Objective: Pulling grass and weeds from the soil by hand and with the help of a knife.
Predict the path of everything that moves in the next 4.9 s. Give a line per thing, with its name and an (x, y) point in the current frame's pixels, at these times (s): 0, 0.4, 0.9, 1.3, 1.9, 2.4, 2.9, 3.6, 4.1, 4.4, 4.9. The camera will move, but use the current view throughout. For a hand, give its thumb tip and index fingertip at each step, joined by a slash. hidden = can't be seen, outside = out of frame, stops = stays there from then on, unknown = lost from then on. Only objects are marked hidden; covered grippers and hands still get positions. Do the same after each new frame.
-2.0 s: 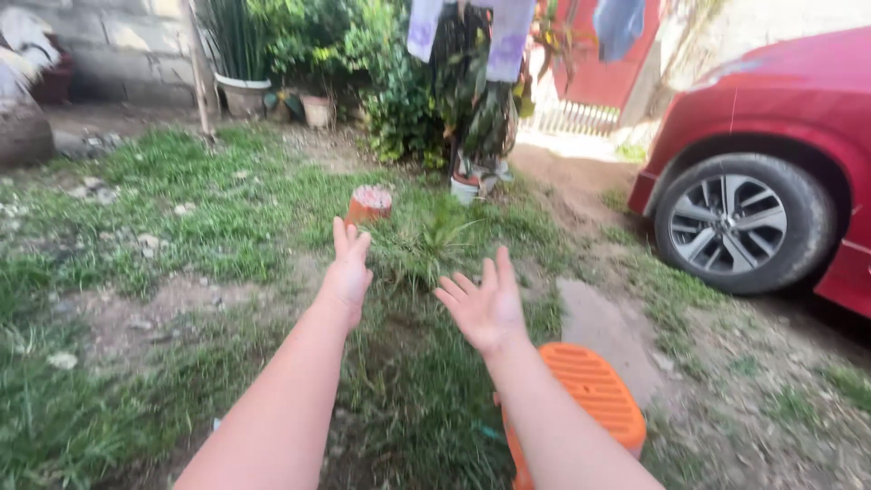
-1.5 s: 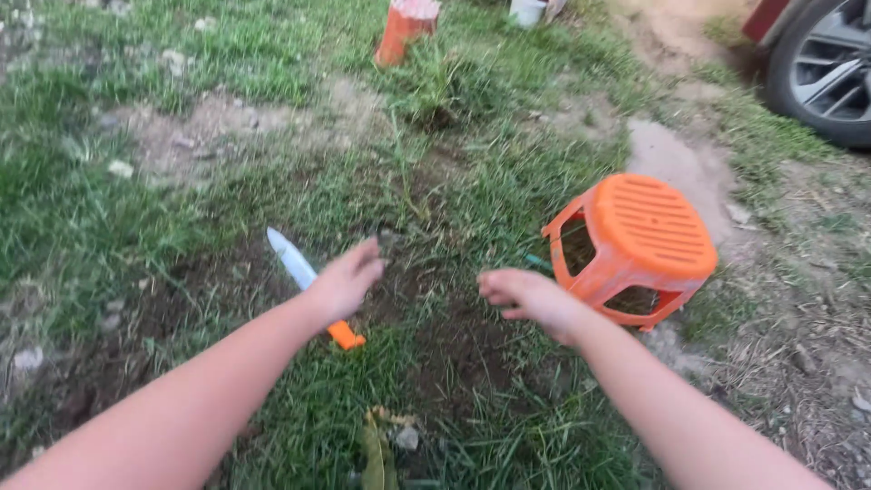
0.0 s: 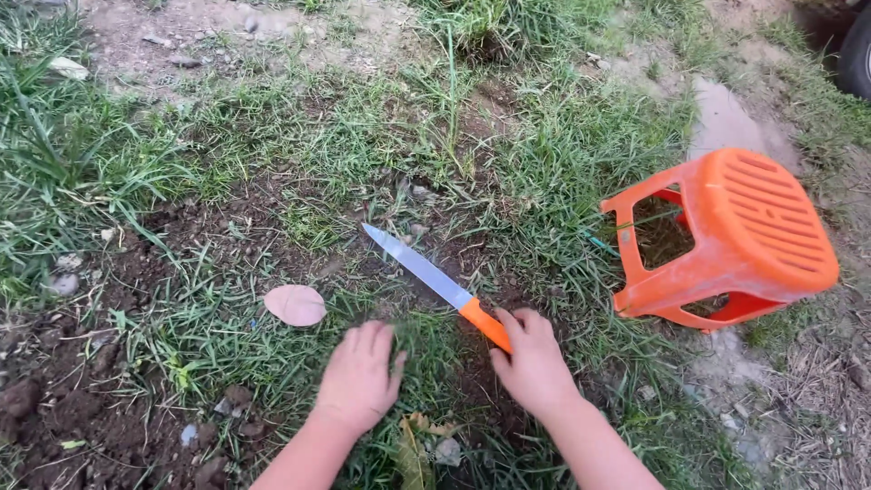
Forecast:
long yellow-green leaf: (414, 456) (414, 456) (414, 456) (414, 456) (414, 456) (414, 456) (414, 456) (414, 456) (438, 466) (381, 377) (381, 330)
left hand: (399, 363)/(389, 335) (331, 393)/(309, 351) (348, 409)/(314, 362) (346, 407)/(315, 365) (357, 372)/(336, 331) (365, 368)/(338, 329) (386, 400)/(364, 343) (380, 379)/(382, 374) (311, 413)/(299, 400) (316, 411)/(302, 361) (256, 432)/(248, 389)
right hand: (497, 352)/(500, 314) (352, 410)/(379, 321) (346, 357)/(349, 366) (405, 329)/(405, 359) (385, 376)/(416, 318) (400, 310)/(398, 317) (507, 381)/(494, 380) (438, 427)/(451, 424) (451, 371)/(455, 360) (385, 316)/(396, 295) outside/(324, 452)

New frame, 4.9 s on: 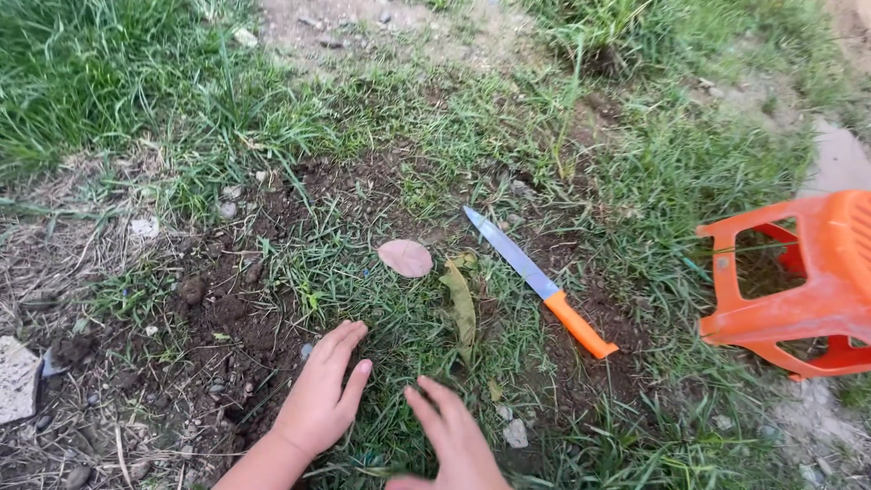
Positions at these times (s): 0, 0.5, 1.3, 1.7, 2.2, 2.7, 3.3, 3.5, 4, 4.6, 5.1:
left hand: (366, 362)/(362, 326) (365, 357)/(366, 325) (337, 476)/(306, 438) outside/(296, 475) outside/(298, 482) (336, 482)/(290, 474) (343, 478)/(295, 471) (341, 477)/(295, 478) (350, 464)/(313, 467) (362, 466)/(323, 471) (370, 392)/(311, 385)
right hand: (398, 471)/(414, 395) (364, 452)/(375, 424) outside/(360, 461) outside (410, 399)/(410, 434) (475, 398)/(483, 418) (374, 484)/(378, 384) (377, 434)/(362, 398) (345, 384)/(360, 382) (468, 257)/(470, 282) (343, 347)/(353, 275)

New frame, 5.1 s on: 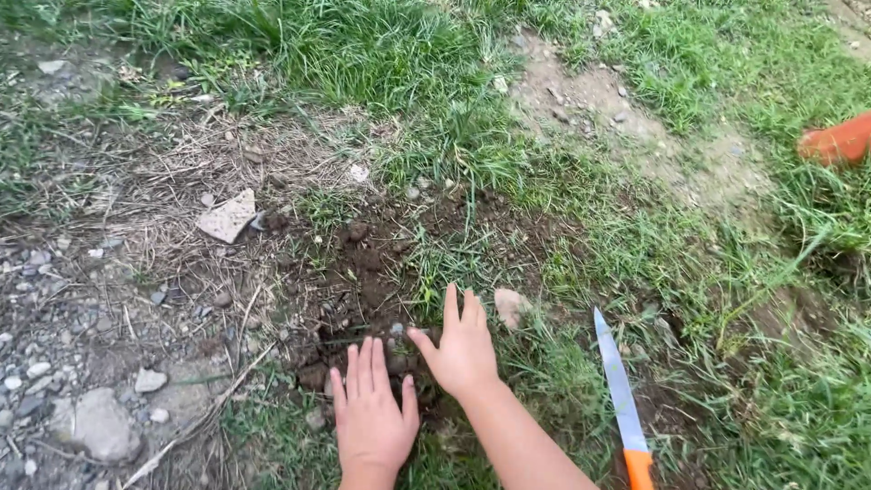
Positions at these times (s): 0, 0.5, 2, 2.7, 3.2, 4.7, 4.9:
left hand: (407, 380)/(373, 340) (411, 375)/(376, 335) (404, 382)/(374, 346) (406, 376)/(374, 340) (331, 415)/(337, 374) outside outside/(342, 486)
right hand: (413, 331)/(457, 284) (427, 282)/(439, 295) (439, 289)/(442, 315) (507, 334)/(501, 365) outside/(462, 444) (440, 487)/outside outside

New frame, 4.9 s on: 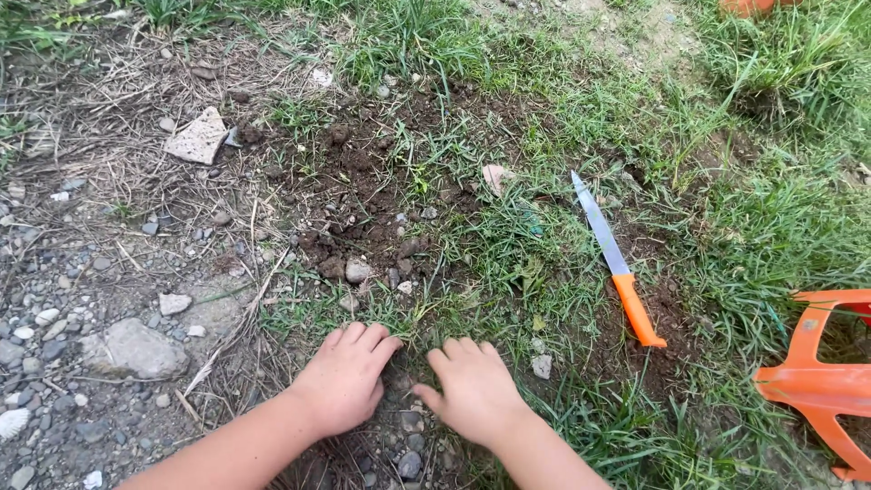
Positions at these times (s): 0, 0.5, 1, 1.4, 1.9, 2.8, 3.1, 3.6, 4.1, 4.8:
grass tuft with reddish-brown roots: hidden (421, 379) (423, 384) (423, 387) (435, 443) (533, 118) (516, 96) stops
small handful of green grass: hidden hidden hidden hidden hidden hidden (378, 315) (378, 315) (391, 307) (326, 318)
left hand: (373, 387)/(393, 344) (383, 403)/(396, 356) (398, 420)/(413, 356) (399, 426)/(408, 352) (399, 429)/(427, 353) (360, 321)/(349, 310) (354, 356)/(362, 306) (366, 344)/(372, 297) (379, 330)/(369, 313) (319, 316)/(304, 326)
right hand: (416, 383)/(435, 358) (406, 382)/(438, 402) (416, 381)/(432, 401) (415, 387)/(435, 409) (430, 423)/(456, 448) (424, 319)/(454, 329) (387, 329)/(417, 332) (418, 322)/(430, 333) (500, 224)/(544, 206) (420, 338)/(424, 326)

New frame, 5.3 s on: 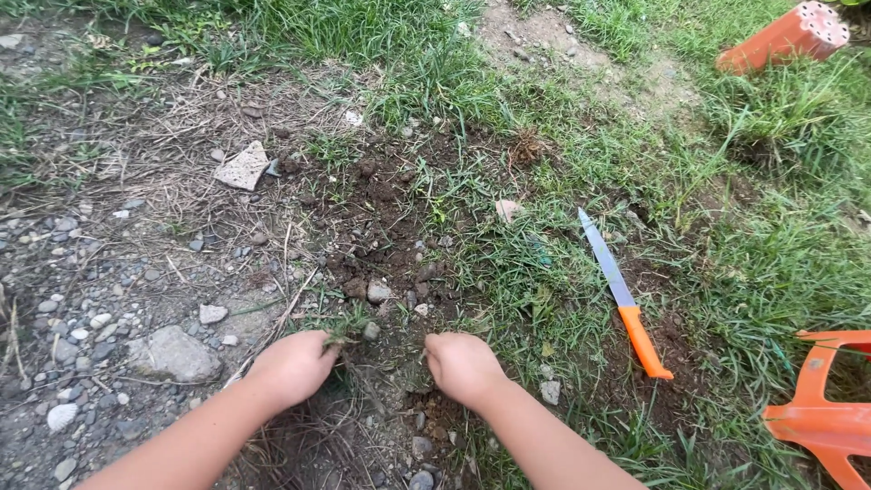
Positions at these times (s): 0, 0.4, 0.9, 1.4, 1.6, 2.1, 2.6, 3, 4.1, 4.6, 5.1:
small handful of green grass: (340, 338) (324, 327) (556, 207) hidden hidden hidden hidden hidden hidden hidden hidden
bunch of dry grass stems: hidden hidden hidden hidden (410, 330) (416, 265) (420, 300) (420, 305) (427, 311) (427, 311) (454, 285)
left hand: (337, 351)/(330, 356) (326, 355)/(321, 352) (548, 250)/(534, 197) (392, 378)/(385, 317) (381, 349)/(375, 349) (408, 282)/(396, 298) (406, 343)/(395, 327) (396, 343)/(389, 317) (394, 348)/(398, 317) (398, 347)/(398, 321) (422, 310)/(426, 317)
right hand: (432, 358)/(439, 361) (453, 367)/(469, 374) (582, 211)/(607, 205) (465, 331)/(491, 324) (424, 340)/(468, 338) (452, 331)/(462, 345) (457, 338)/(470, 353) (443, 330)/(464, 313) (454, 343)/(464, 355) (454, 352)/(464, 367) (501, 338)/(508, 344)

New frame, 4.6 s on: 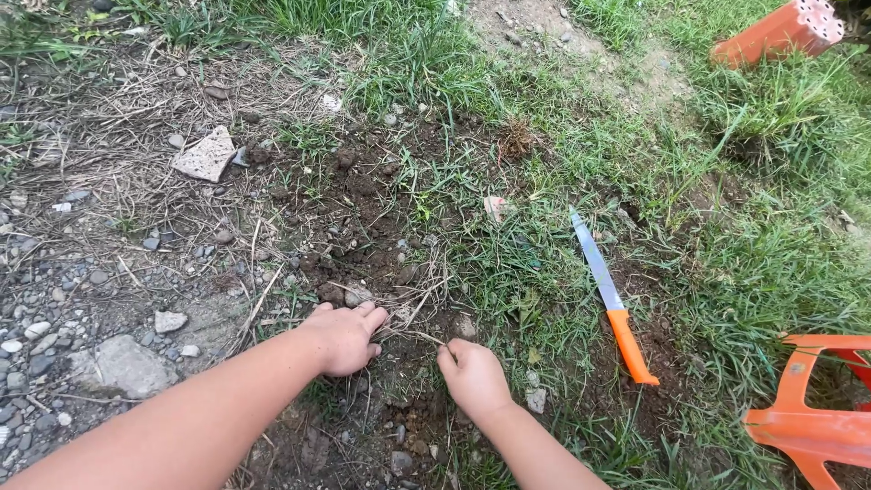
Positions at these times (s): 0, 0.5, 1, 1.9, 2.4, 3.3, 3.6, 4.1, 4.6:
bunch of dry grass stems: (411, 310) (441, 285) (461, 253) (457, 255) (457, 255) (451, 257) (459, 261) (459, 263) (464, 266)
left hand: (378, 350)/(379, 321) (405, 311)/(410, 318) (443, 314)/(433, 275) (429, 357)/(446, 325) (418, 344)/(419, 343) (424, 337)/(424, 306) (411, 360)/(409, 340) (417, 364)/(441, 329) (443, 368)/(436, 340)
right hand: (439, 354)/(448, 370) (489, 341)/(496, 346) (426, 361)/(472, 362) (448, 366)/(453, 381) (445, 366)/(449, 348) (435, 335)/(442, 347) (442, 336)/(450, 352) (445, 340)/(448, 351) (488, 362)/(516, 340)

